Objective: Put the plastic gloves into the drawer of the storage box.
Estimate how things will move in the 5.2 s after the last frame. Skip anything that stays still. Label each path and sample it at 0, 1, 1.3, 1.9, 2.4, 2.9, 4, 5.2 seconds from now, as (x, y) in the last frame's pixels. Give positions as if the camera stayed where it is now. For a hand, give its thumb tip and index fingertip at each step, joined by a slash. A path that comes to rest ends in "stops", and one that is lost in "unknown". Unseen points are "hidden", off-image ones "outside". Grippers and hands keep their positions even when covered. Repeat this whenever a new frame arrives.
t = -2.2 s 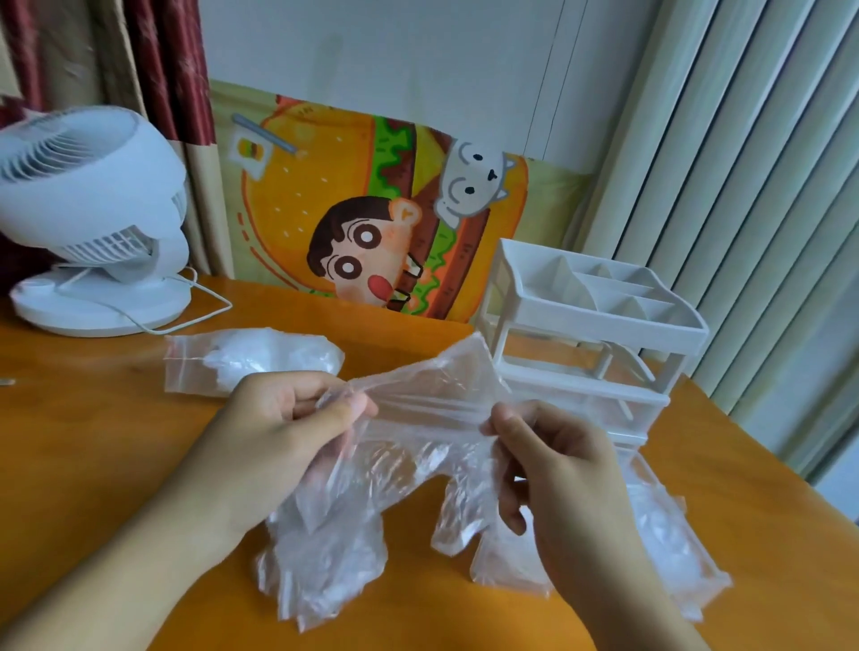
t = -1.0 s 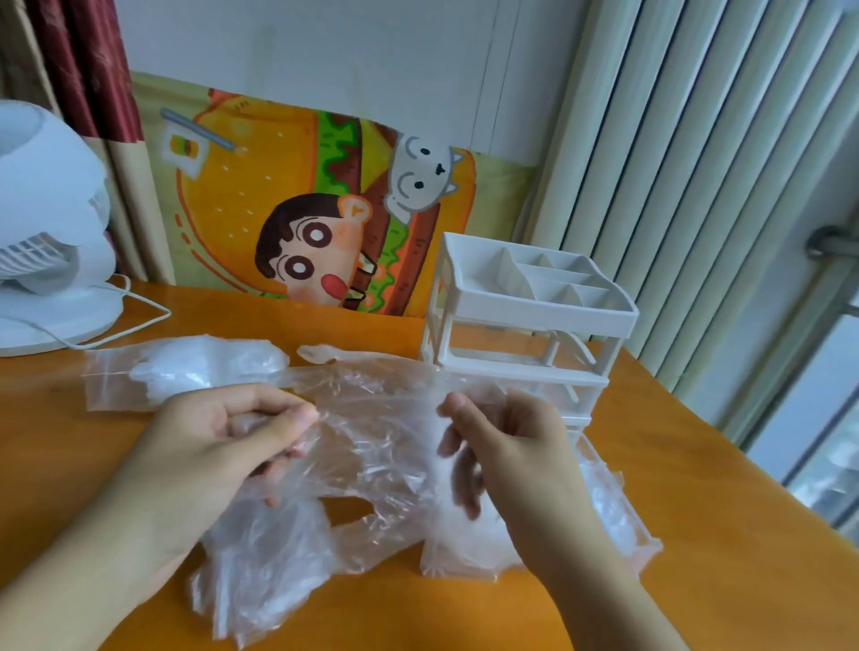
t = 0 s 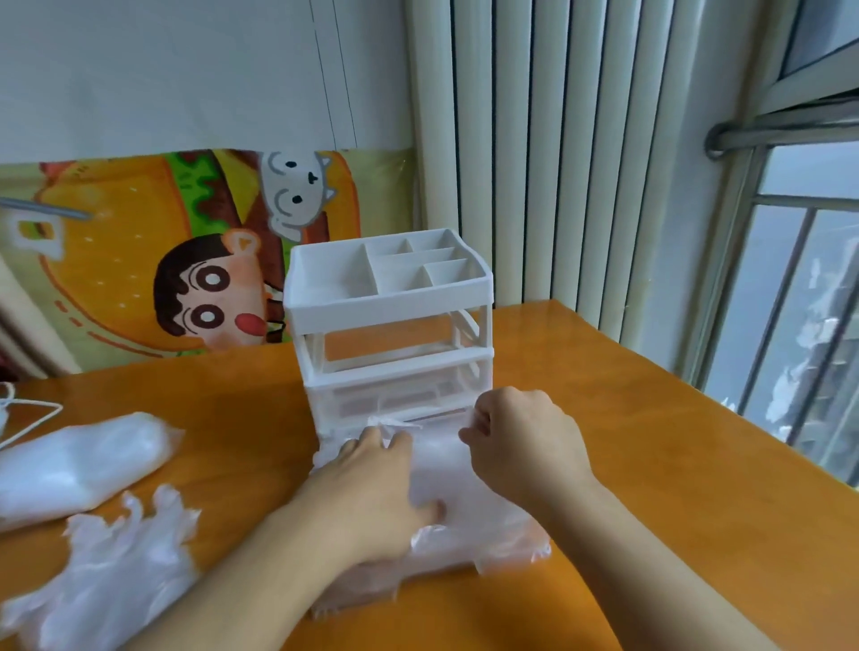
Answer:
clear plastic glove: (440, 477) (407, 498) (433, 452) (423, 479) (428, 493) (398, 493) hidden hidden
clear plastic glove: hidden hidden hidden hidden hidden (114, 649) (117, 598) (181, 462)
left hand: (451, 500)/(417, 427) (387, 468)/(416, 421) (411, 441)/(415, 451) (426, 506)/(401, 463) (385, 487)/(389, 447) (201, 419)/(225, 415) (94, 524)/(76, 610) (117, 508)/(167, 545)
right hand: (473, 424)/(490, 442) (445, 533)/(404, 440) (445, 526)/(421, 465) (437, 498)/(435, 434) (460, 469)/(434, 420) (482, 414)/(442, 402) (185, 546)/(167, 569) (218, 480)/(177, 466)

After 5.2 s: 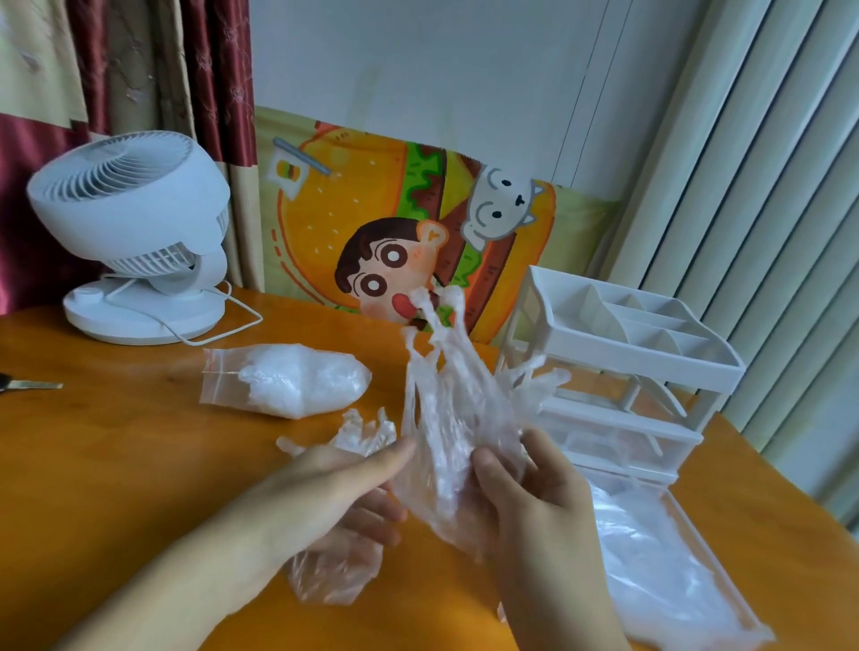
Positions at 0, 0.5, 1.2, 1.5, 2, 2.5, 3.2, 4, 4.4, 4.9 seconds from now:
clear plastic glove: (459, 430) (439, 438) (433, 445) (430, 458) (435, 463) (430, 474) (436, 447) (433, 457) (444, 461) (460, 459)
left hand: (418, 449)/(404, 490) (389, 437)/(410, 447) (446, 452)/(442, 450) (426, 467)/(437, 470) (448, 459)/(405, 428) (422, 480)/(412, 454) (413, 490)/(425, 449) (342, 397)/(366, 398) (388, 388)/(400, 408) (419, 462)/(412, 465)
right hand: (476, 457)/(465, 434) (487, 469)/(499, 498) (464, 464)/(475, 471) (487, 448)/(484, 486) (519, 435)/(497, 487) (500, 439)/(502, 479) (467, 435)/(475, 495) (459, 454)/(477, 495) (471, 457)/(476, 483) (511, 432)/(495, 460)

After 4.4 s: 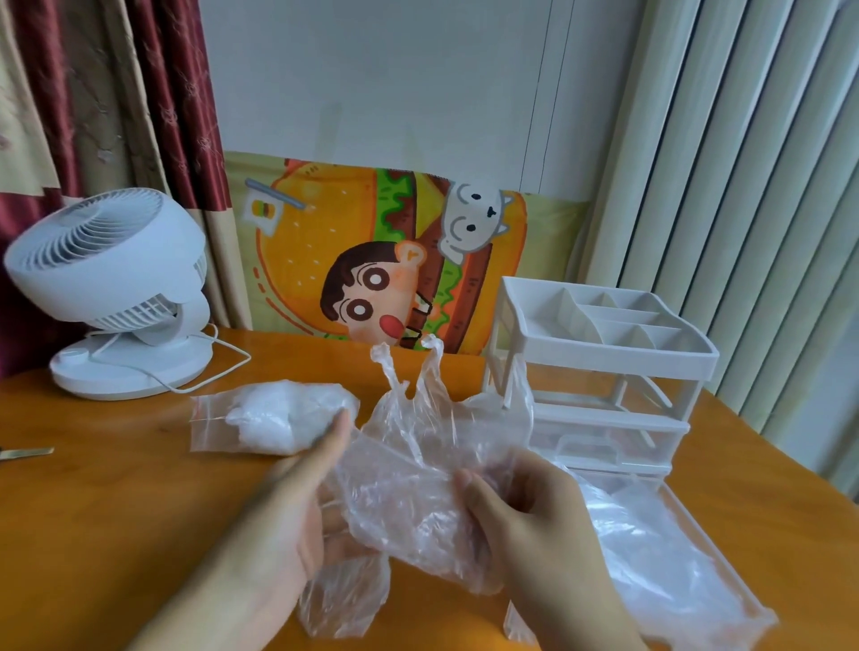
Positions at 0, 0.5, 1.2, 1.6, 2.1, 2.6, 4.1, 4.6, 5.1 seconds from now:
clear plastic glove: (429, 483) (446, 480) (459, 462) (452, 463) (432, 502) (420, 485) (424, 446) (403, 450) (559, 422)
left hand: (366, 419)/(383, 435) (404, 488)/(401, 491) (368, 514)/(397, 482) (403, 507)/(406, 493) (405, 457)/(382, 495) (360, 436)/(376, 487) unknown
right hand: (458, 475)/(464, 501) (493, 447)/(480, 477) (524, 435)/(504, 450) (515, 435)/(504, 474) (477, 452)/(477, 481) (458, 477)/(484, 519) (463, 477)/(456, 481) (461, 460)/(448, 460) (626, 434)/(622, 452)

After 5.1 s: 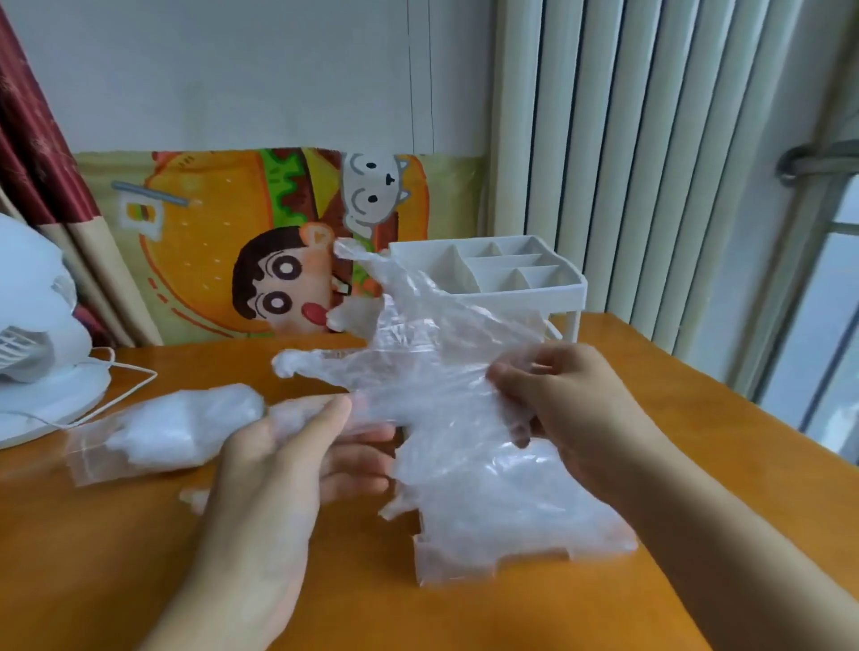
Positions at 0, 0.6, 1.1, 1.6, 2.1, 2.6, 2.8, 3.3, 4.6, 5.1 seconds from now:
clear plastic glove: (429, 376) (515, 477) (527, 482) (509, 467) (495, 467) (502, 480) (507, 485) (520, 490) (498, 481) (494, 478)
clear plastic glove: hidden (257, 508) (257, 508) (257, 508) (257, 508) (257, 508) (257, 508) (257, 508) (257, 508) (281, 531)
left hand: (341, 402)/(360, 403) (533, 482)/(501, 431) (547, 496)/(499, 435) (522, 505)/(504, 449) (519, 496)/(478, 446) (521, 510)/(493, 442) (504, 511)/(462, 429) (510, 504)/(464, 423) (379, 460)/(391, 439) (235, 512)/(224, 523)
right hand: (499, 374)/(499, 392) (569, 438)/(580, 454) (583, 446)/(574, 420) (538, 501)/(548, 483) (550, 507)/(488, 426) (540, 514)/(473, 435) (540, 520)/(475, 437) (558, 514)/(516, 441) (549, 451)/(502, 457) (491, 419)/(456, 407)

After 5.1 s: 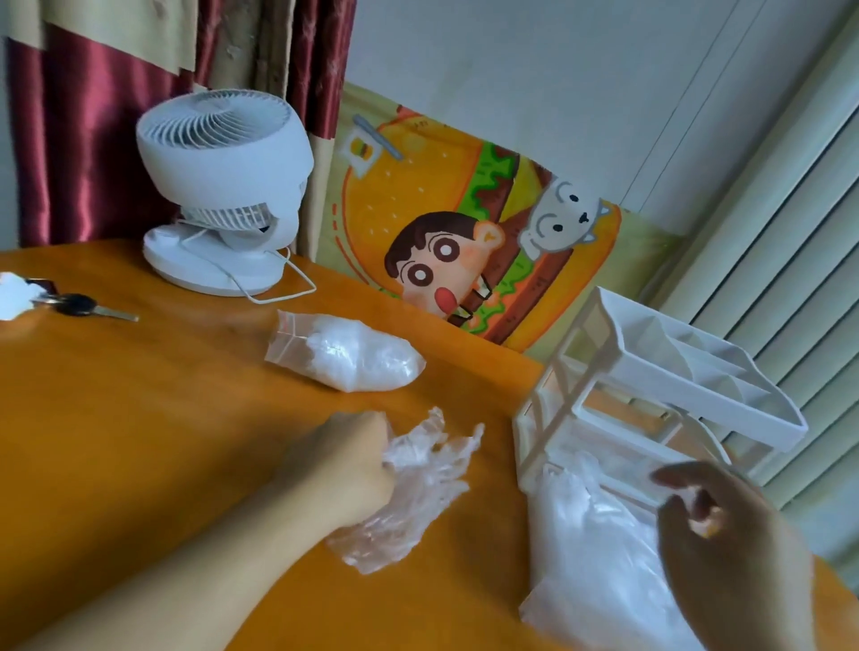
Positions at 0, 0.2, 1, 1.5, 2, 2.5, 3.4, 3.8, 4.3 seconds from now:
clear plastic glove: (409, 494) (414, 470) (450, 438) (455, 445) (475, 451) (479, 457) (534, 432) (467, 500) (457, 566)
clear plastic glove: hidden hidden hidden hidden hidden hidden (461, 490) (480, 469) (508, 435)
left hand: (386, 456)/(377, 462) (394, 430)/(393, 444) (406, 397)/(419, 366) (440, 418)/(433, 353) (485, 451)/(458, 471) (452, 426)/(444, 434) (480, 521)/(468, 503) unknown
right hand: (673, 514)/(653, 486) (449, 480)/(457, 480) (462, 485)/(472, 475) (492, 457)/(488, 458) (510, 453)/(510, 470) (556, 439)/(539, 469) (587, 460)/(580, 439) (510, 472)/(511, 455) (493, 446)/(489, 429)

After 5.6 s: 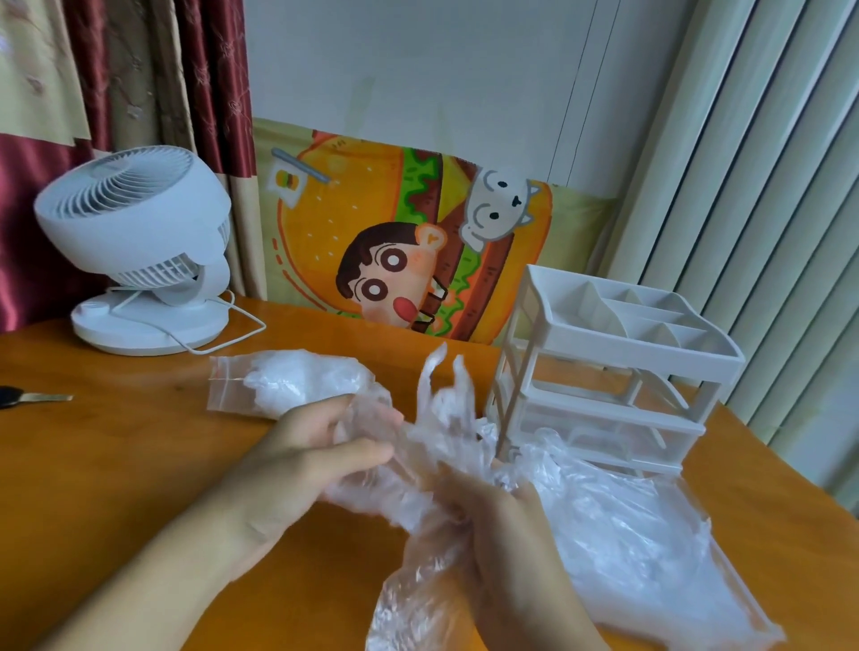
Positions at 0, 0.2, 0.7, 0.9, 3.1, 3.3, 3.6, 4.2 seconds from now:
clear plastic glove: (409, 456) (395, 467) (413, 451) (403, 405) (431, 479) (435, 458) (448, 466) (406, 418)
left hand: (397, 447)/(409, 426) (357, 387)/(376, 422) (404, 459)/(402, 452) (373, 417)/(380, 414) (408, 515)/(447, 469) unknown
right hand: (429, 494)/(420, 504) (413, 513)/(405, 508) (418, 480)/(410, 474) (423, 450)/(415, 443) (435, 454)/(456, 423) (437, 494)/(464, 414) (450, 470)/(458, 436) (449, 445)/(459, 436)

